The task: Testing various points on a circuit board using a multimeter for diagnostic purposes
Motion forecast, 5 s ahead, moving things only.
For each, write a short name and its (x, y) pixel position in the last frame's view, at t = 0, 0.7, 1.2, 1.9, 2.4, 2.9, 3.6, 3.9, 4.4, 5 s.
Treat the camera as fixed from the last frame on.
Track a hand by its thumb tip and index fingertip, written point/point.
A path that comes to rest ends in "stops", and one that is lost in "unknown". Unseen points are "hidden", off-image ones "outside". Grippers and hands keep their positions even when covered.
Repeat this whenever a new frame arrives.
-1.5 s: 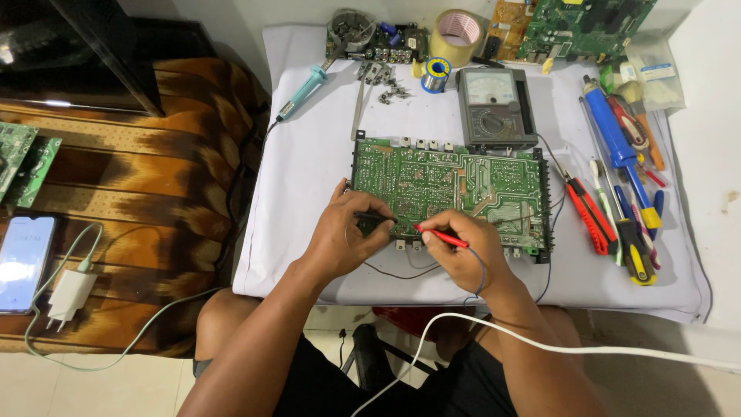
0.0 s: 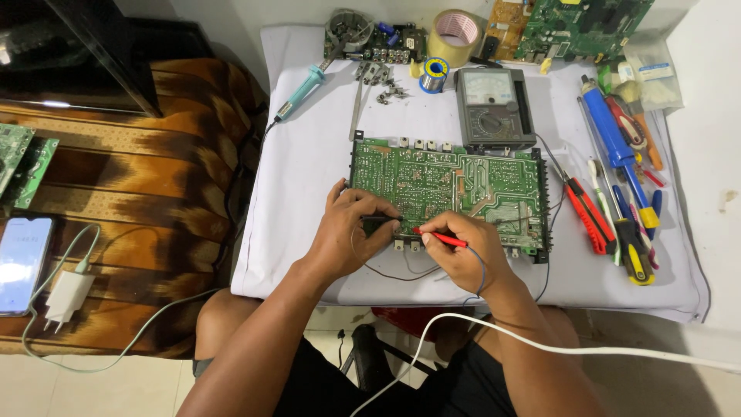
red multimeter probe: (441, 237) (445, 234) (443, 233) (443, 233) (443, 233) (441, 234) (441, 233) (441, 234) (454, 230) (446, 234)
right hand: (426, 235)/(425, 229) (427, 232)/(426, 227) (428, 232)/(426, 227) (428, 232)/(425, 228) (428, 230)/(425, 226) (426, 232)/(424, 226) (426, 232)/(424, 228) (426, 232)/(425, 228) (439, 228)/(436, 221) (431, 233)/(430, 227)

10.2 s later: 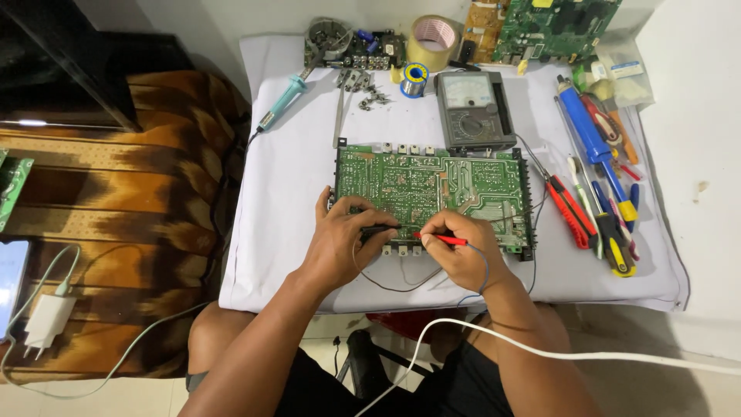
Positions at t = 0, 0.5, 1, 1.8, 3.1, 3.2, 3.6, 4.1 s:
black multimeter probe: (376, 229) (376, 229) (376, 229) (373, 228) (372, 247) stops
right hand: (426, 238)/(425, 233) (425, 237)/(425, 236) (425, 238)/(425, 234) (428, 231)/(427, 227) (422, 238)/(422, 215) (422, 236)/(418, 225) (423, 235)/(418, 228) (425, 236)/(423, 219)

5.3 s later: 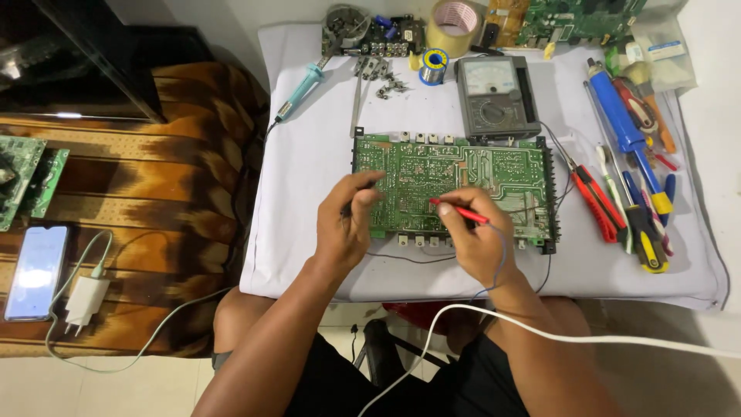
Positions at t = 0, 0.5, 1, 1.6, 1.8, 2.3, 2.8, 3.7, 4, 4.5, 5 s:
red multimeter probe: (460, 211) (450, 215) (440, 217) stops
black multimeter probe: (354, 202) (370, 200) stops
left hand: (366, 194)/(385, 174) (393, 199)/(394, 185) (394, 205)/(390, 198) stops
right hand: (443, 206)/(443, 199) (436, 213)/(435, 204) (428, 215)/(424, 204) stops

